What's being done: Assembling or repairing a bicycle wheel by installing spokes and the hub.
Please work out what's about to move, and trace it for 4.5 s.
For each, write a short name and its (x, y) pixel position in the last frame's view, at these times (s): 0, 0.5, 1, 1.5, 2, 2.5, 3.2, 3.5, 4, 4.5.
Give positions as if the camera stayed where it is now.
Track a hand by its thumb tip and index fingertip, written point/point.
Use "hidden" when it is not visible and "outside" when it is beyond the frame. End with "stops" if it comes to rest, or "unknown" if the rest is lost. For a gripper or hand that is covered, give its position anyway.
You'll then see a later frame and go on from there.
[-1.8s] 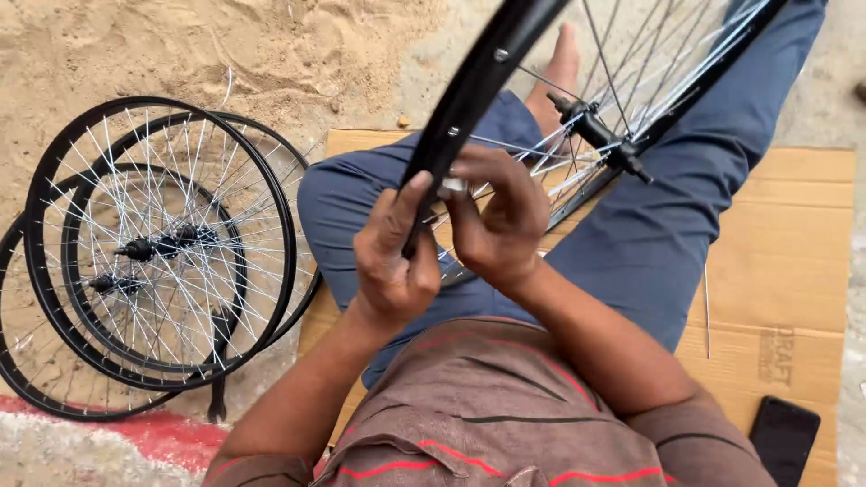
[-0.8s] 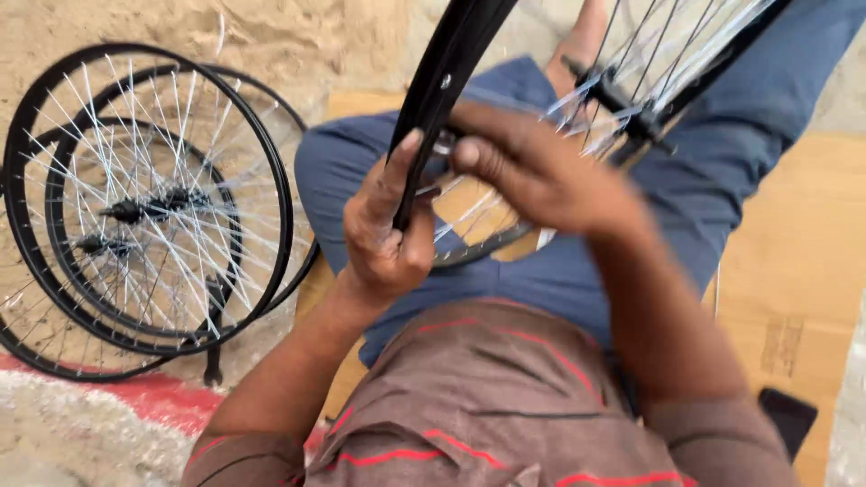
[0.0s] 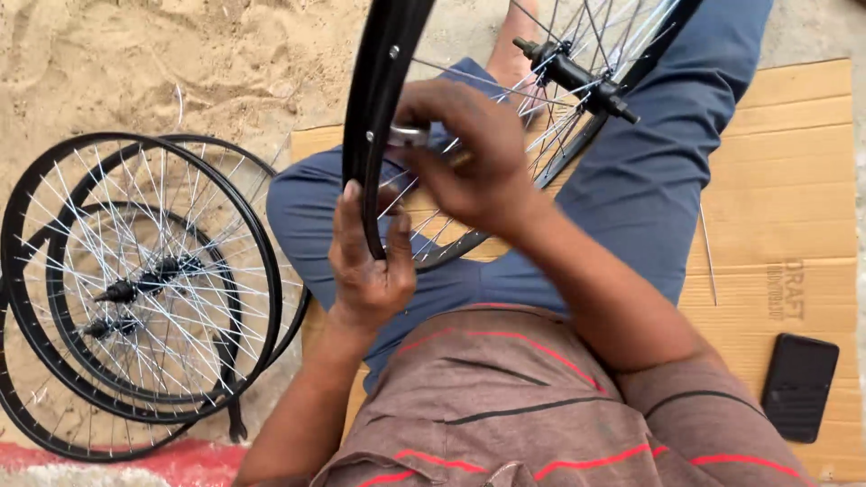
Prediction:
black spoked bicycle wheel: (571, 76) (566, 78) (546, 72) (553, 77) (532, 93) (536, 94) (556, 89) (565, 87) (567, 79) (579, 80)
round silver spoke wrench: (407, 137) (380, 110) (364, 103) (383, 118) (389, 122) (387, 125) (399, 141) (401, 141) (403, 135) (436, 145)
left hand: (397, 212)/(349, 180) (374, 161)/(338, 112) (369, 152)/(328, 106) (376, 159)/(338, 104) (384, 163)/(350, 120) (377, 168)/(345, 123) (388, 184)/(363, 136) (391, 184)/(366, 136) (394, 185)/(371, 135) (428, 209)/(390, 169)
right hand: (402, 136)/(412, 104) (404, 107)/(390, 87) (378, 125)/(371, 83) (393, 125)/(384, 83) (389, 148)/(387, 96) (395, 132)/(391, 97) (407, 146)/(391, 115) (411, 153)/(408, 118) (405, 185)/(411, 147) (422, 171)/(445, 131)

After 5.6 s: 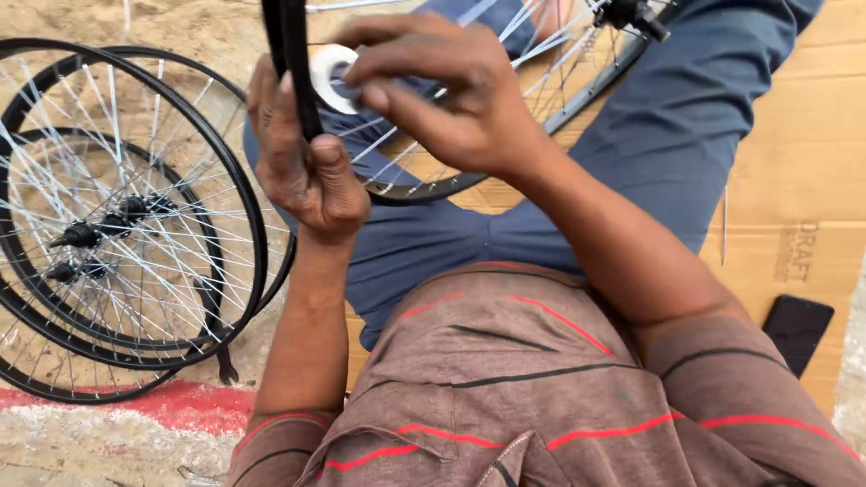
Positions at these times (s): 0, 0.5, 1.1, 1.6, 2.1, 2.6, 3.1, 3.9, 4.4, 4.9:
black spoked bicycle wheel: (582, 20) (580, 1) outside outside outside outside outside outside outside (489, 33)
round silver spoke wrench: (337, 78) (348, 90) (352, 86) (356, 94) (354, 94) (367, 104) (355, 107) (368, 78) (372, 144) (385, 153)
left hand: (334, 146)/(297, 81) (324, 143)/(300, 76) (329, 140)/(305, 72) (334, 154)/(313, 90) (336, 158)/(319, 93) (344, 157)/(323, 95) (335, 159)/(317, 95) (334, 157)/(329, 95) (339, 141)/(320, 90) (348, 158)/(320, 105)
right hand: (354, 56)/(351, 53) (352, 98)/(326, 36) (352, 90)/(330, 25) (363, 129)/(346, 75) (380, 122)/(352, 71) (372, 115)/(345, 60) (363, 142)/(347, 83) (384, 134)/(393, 95) (382, 129)/(372, 129) (399, 182)/(369, 140)

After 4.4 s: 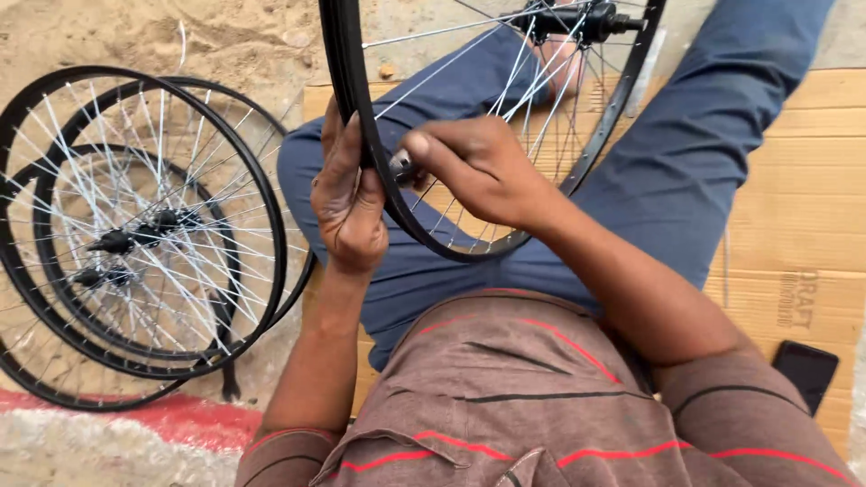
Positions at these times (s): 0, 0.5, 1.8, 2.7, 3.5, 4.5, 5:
black spoked bicycle wheel: (563, 22) (513, 75) (559, 34) (549, 68) (590, 65) (587, 58) (586, 55)
round silver spoke wrench: (402, 166) (414, 175) (426, 222) hidden hidden (481, 235) (474, 248)
left hand: (373, 163)/(362, 118) (380, 178)/(361, 130) (381, 196)/(365, 149) (448, 149)/(458, 88) (448, 160)/(463, 100) unknown
right hand: (412, 154)/(403, 153) (426, 202)/(401, 163) (435, 219)/(404, 191) (464, 165)/(469, 146) (476, 184)/(479, 135) (484, 238)/(479, 227) (478, 248)/(470, 233)

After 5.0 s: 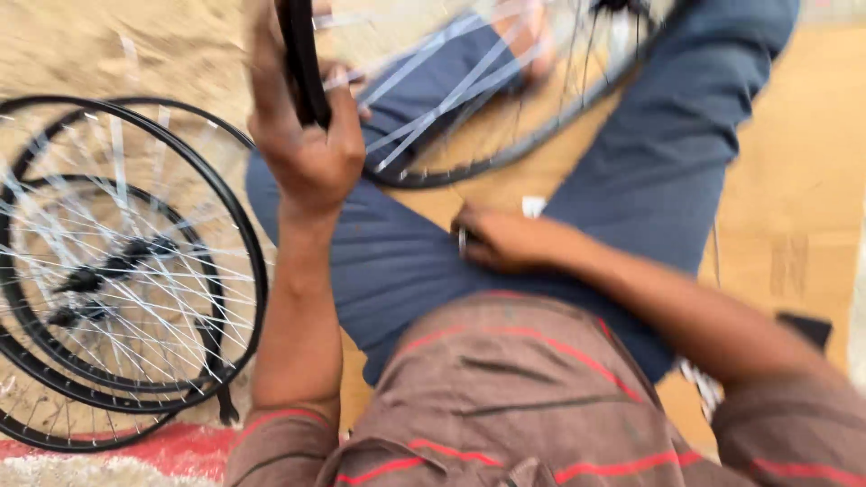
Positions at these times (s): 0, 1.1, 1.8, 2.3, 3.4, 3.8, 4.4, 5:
black spoked bicycle wheel: (555, 34) (616, 15) (637, 23) (623, 24) (618, 47) (618, 36) (613, 25) (609, 28)
round silver spoke wrench: (464, 241) (416, 113) (387, 137) (387, 148) (375, 129) (378, 124) (377, 128) (383, 104)
left hand: (346, 67)/(280, 4) (374, 145)/(329, 103) (387, 156)/(347, 113) (387, 162)/(330, 115) (396, 207)/(321, 125) (398, 200)/(327, 118) (400, 200)/(328, 116) (397, 189)/(329, 94)
right hand: (467, 240)/(458, 226) (428, 126)/(412, 91) (398, 116)/(380, 98) (402, 161)/(404, 119) (383, 147)/(380, 98) (385, 139)/(379, 96) (377, 139)/(372, 89) (398, 140)/(407, 109)

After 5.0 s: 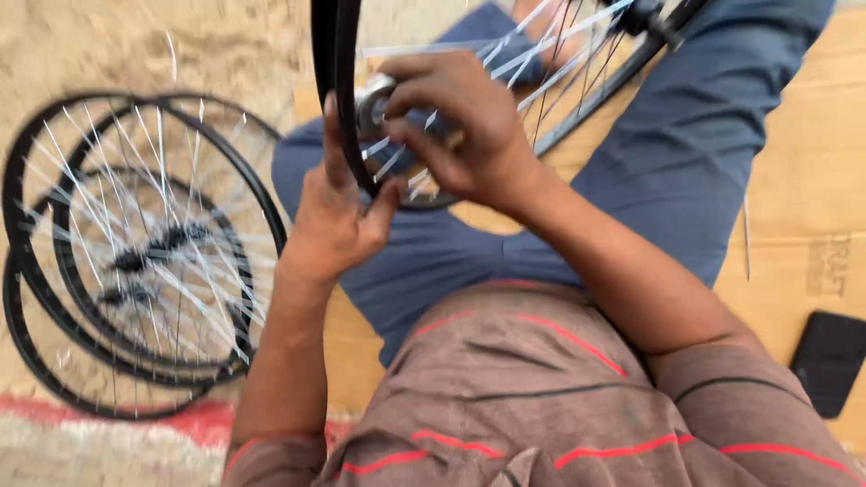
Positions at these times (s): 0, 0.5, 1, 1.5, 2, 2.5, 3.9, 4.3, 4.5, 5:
black spoked bicycle wheel: (602, 19) (596, 15) (596, 8) (586, 21) (580, 24) (585, 31) (670, 11) outside outside outside
round silver spoke wrench: (376, 106) (419, 80) (375, 147) (381, 143) (379, 140) (364, 139) (540, 87) outside outside outside
left hand: (399, 187)/(323, 98) (392, 178)/(317, 91) (387, 180)/(312, 96) (394, 185)/(317, 93) (402, 181)/(313, 93) (392, 175)/(309, 111) (535, 149)/(489, 29) outside outside outside
right hand: (393, 140)/(399, 110) (444, 79)/(440, 58) (390, 152)/(378, 128) (396, 171)/(372, 123) (392, 131)/(379, 106) (396, 152)/(381, 135) (530, 141)/(552, 67) unknown

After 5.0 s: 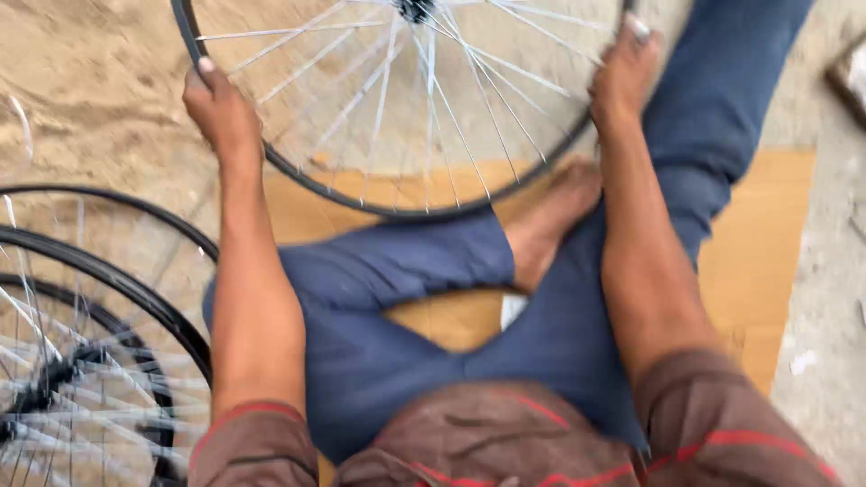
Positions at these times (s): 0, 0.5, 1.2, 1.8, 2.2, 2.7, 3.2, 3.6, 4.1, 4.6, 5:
black spoked bicycle wheel: (417, 11) (433, 11) (411, 11) (402, 17) (422, 24) (547, 86) (758, 483) (580, 372) (599, 358) (624, 401) (608, 394)
round silver spoke wrench: (636, 27) (654, 63) (659, 27) (634, 64) (613, 88) (599, 108) (715, 133) (593, 364) (456, 357) (479, 376) (478, 379)
left hand: (197, 63)/(214, 73) (220, 81)/(213, 71) (164, 77)/(200, 74) (221, 109)/(209, 106) (239, 111)/(238, 110) (379, 180)/(319, 120) (592, 441)/(654, 454) (461, 405)/(457, 377) (426, 430)/(379, 418) outside/(445, 445) outside/(485, 469)
right hand: (636, 20)/(630, 36) (632, 44)/(628, 53) (690, 6)/(679, 9) (633, 40)/(629, 50) (607, 67)/(604, 77) (620, 82)/(607, 83) (748, 126)/(721, 124) (575, 387)/(636, 332) (449, 390)/(453, 345) (459, 383)/(446, 351) (489, 415)/(497, 369)

